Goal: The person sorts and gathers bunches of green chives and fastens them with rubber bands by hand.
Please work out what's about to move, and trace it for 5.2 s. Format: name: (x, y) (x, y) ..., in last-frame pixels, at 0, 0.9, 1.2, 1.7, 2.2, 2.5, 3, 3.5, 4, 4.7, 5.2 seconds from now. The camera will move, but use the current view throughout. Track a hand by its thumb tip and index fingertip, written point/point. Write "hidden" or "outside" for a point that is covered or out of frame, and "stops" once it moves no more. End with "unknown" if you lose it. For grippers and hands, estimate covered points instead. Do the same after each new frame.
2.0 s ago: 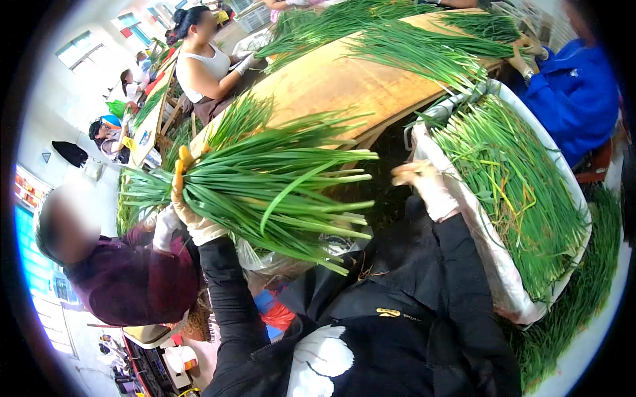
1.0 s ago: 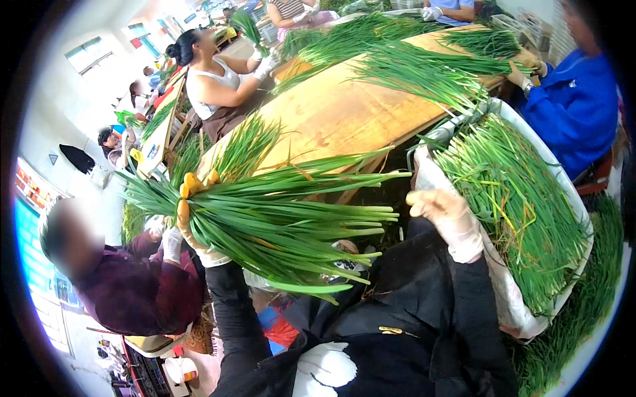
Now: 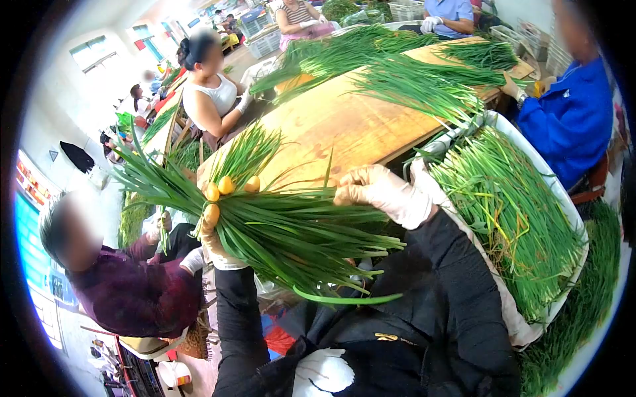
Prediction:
large bunch of green chives: (273, 230) (257, 234) (250, 239) (253, 236) (296, 164) (284, 147) (340, 141) (327, 138) (337, 146) (328, 149) (329, 154)
left hand: (212, 212)/(214, 195) (183, 224)/(184, 201) (179, 229)/(187, 203) (208, 215)/(213, 192) (345, 173)/(343, 165) (332, 156)/(330, 145) (287, 90)/(291, 90) (327, 179)/(320, 177) (329, 188)/(332, 186) (327, 208)/(345, 215) (318, 211)/(327, 209)
right hand: (339, 192)/(337, 190) (394, 212)/(387, 195) (357, 230)/(358, 228) (372, 243)/(363, 173) (339, 221)/(351, 163) (333, 204)/(347, 144) (358, 94)/(365, 93) (339, 170)/(359, 135) (382, 146)/(390, 119) (342, 196)/(355, 195) (372, 197)/(370, 208)

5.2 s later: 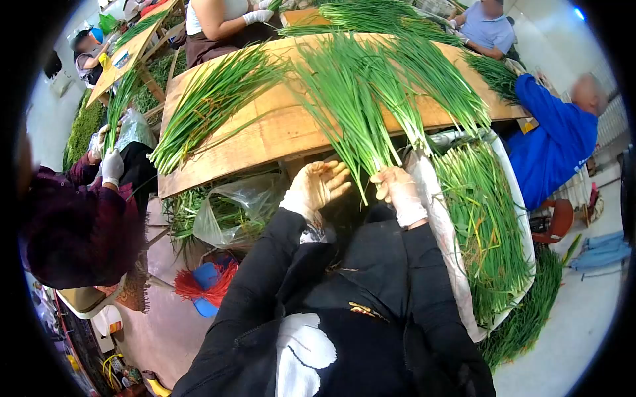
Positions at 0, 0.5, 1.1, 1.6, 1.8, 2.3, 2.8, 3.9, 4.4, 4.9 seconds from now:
large bunch of green chives: (356, 107) (350, 95) (361, 95) (388, 89) (386, 86) (388, 95) (383, 98) (371, 97) stops
small bunch of green chives: hidden hidden (339, 127) (328, 135) (293, 204) (250, 211) (235, 18) (317, 121) stops
left hand: (320, 165)/(331, 165) (356, 163)/(359, 160) (360, 165)/(363, 163) (317, 191)/(330, 190) (250, 269)/(257, 274) (186, 277)/(188, 280) (227, 63)/(242, 65) (323, 175)/(335, 172) (322, 183)/(321, 182) (304, 180)/(307, 179)
right hand: (386, 169)/(378, 178) (372, 133)/(386, 144) (362, 157)/(370, 155) (387, 142)/(382, 111) (391, 136)/(391, 110) (390, 145)/(390, 117) (414, 129)/(413, 118) (377, 160)/(374, 161) (343, 189)/(335, 200) (408, 160)/(396, 177)

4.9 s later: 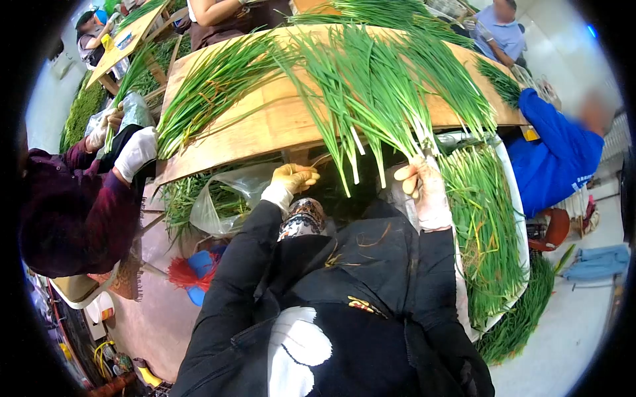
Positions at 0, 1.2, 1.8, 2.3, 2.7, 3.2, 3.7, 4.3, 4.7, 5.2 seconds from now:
small bunch of green chives: (326, 114) (316, 122) (319, 121) (315, 122) (319, 127) (313, 120) (311, 115) (326, 118) (319, 116) (317, 80)
left hand: (309, 171)/(312, 170) (331, 165)/(347, 161) (342, 168)/(348, 163) (335, 163)/(345, 165) (351, 171)/(357, 170) (331, 161)/(351, 164) (337, 155)/(342, 152) (344, 165)/(349, 157) (337, 153)/(345, 152) (345, 135)/(345, 121)
right hand: (419, 159)/(406, 175) (388, 162)/(374, 178) (384, 163)/(373, 185) (372, 175)/(360, 185) (366, 188)/(374, 194) (388, 200)/(404, 204) (361, 183)/(372, 184) (385, 178)/(390, 191) (359, 183)/(366, 186) (377, 199)/(379, 197)

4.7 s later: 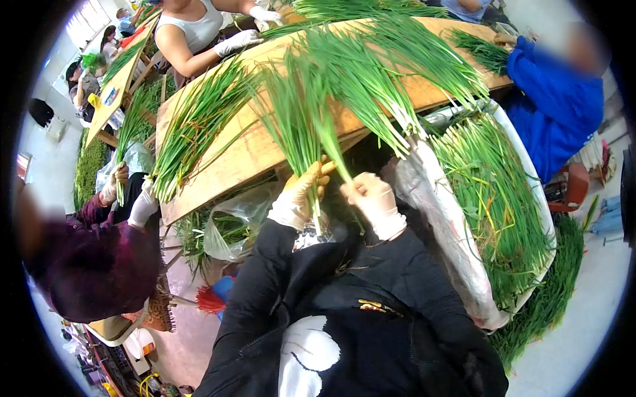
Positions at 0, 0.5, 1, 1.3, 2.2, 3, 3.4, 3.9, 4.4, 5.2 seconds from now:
large bunch of green chives: (370, 87) (370, 87) (363, 74) (359, 82) stops
small bunch of green chives: (295, 129) (282, 96) (293, 109) (285, 122) (301, 132) (299, 133) (298, 134) (298, 137) stops
left hand: (312, 164)/(325, 159) (304, 149)/(309, 132) (310, 150)/(328, 139) (312, 157)/(322, 151) (332, 177)/(336, 173) (333, 184)/(334, 178) (328, 186)/(332, 180) (326, 195)/(332, 187) (329, 198)/(333, 187) (331, 198)/(332, 186)
right hand: (341, 189)/(352, 189) (378, 196)/(380, 193) (401, 116)/(408, 116) (397, 116)/(400, 125) (353, 196)/(348, 180) (339, 191)/(350, 188) (336, 180)/(342, 190) (333, 185)/(332, 184) (328, 177)/(322, 150) (393, 79)/(389, 81)

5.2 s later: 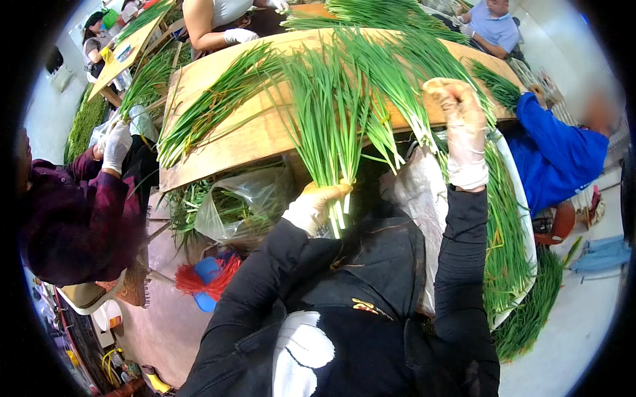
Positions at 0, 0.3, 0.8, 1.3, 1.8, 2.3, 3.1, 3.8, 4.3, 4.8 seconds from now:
left hand: (346, 190)/(347, 179) (336, 183)/(345, 173) (342, 186)/(346, 175) (331, 190)/(339, 175) (322, 194)/(338, 179) (342, 184)/(348, 181) (351, 184)/(357, 180) (351, 191)/(359, 182) (336, 204)/(354, 183) (343, 193)/(361, 192)
right hand: (439, 91)/(434, 92) (378, 161)/(377, 142) (390, 148)/(382, 151) (362, 133)/(356, 157) (435, 95)/(423, 95) (352, 205)/(354, 209) (360, 195)/(358, 202) (365, 205)/(369, 185) (378, 154)/(373, 160) (353, 209)/(349, 211)

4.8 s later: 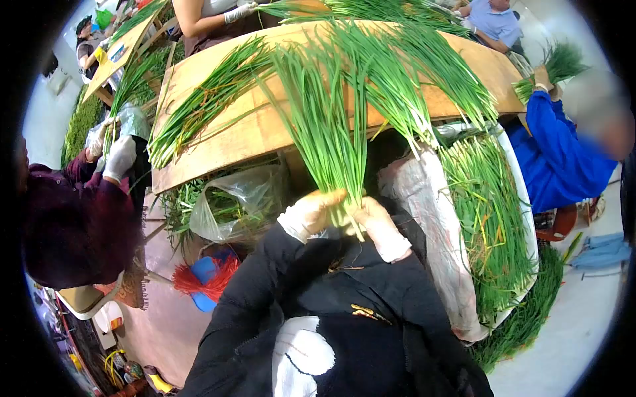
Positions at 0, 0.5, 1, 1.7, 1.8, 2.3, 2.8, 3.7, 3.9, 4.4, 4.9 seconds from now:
small bunch of green chives: (328, 129) (328, 113) (308, 108) (318, 113) (316, 114) (311, 113) (320, 108) (323, 106) (339, 112) (337, 111) (332, 113)
yellowed chive leaf: (380, 129) (380, 129) (372, 141) (367, 125) (365, 126) (478, 121) hidden hidden hidden hidden hidden
left hand: (339, 192)/(358, 191) (350, 169)/(364, 153) (337, 161)/(344, 160) (342, 172)/(350, 161) (339, 171)/(348, 160) (336, 175)/(346, 160) (352, 162)/(353, 157) (354, 159)/(359, 156) (371, 165)/(371, 163) (362, 168)/(365, 165) (366, 168)/(367, 166)
right hand: (350, 208)/(346, 210) (411, 143)/(428, 145) (400, 149)/(397, 162) (390, 126)/(391, 118) (379, 117)/(377, 110) (501, 118)/(493, 110) (379, 166)/(373, 167) (397, 159)/(399, 160) (371, 198)/(372, 192) (374, 214)/(372, 205) (387, 185)/(389, 185)

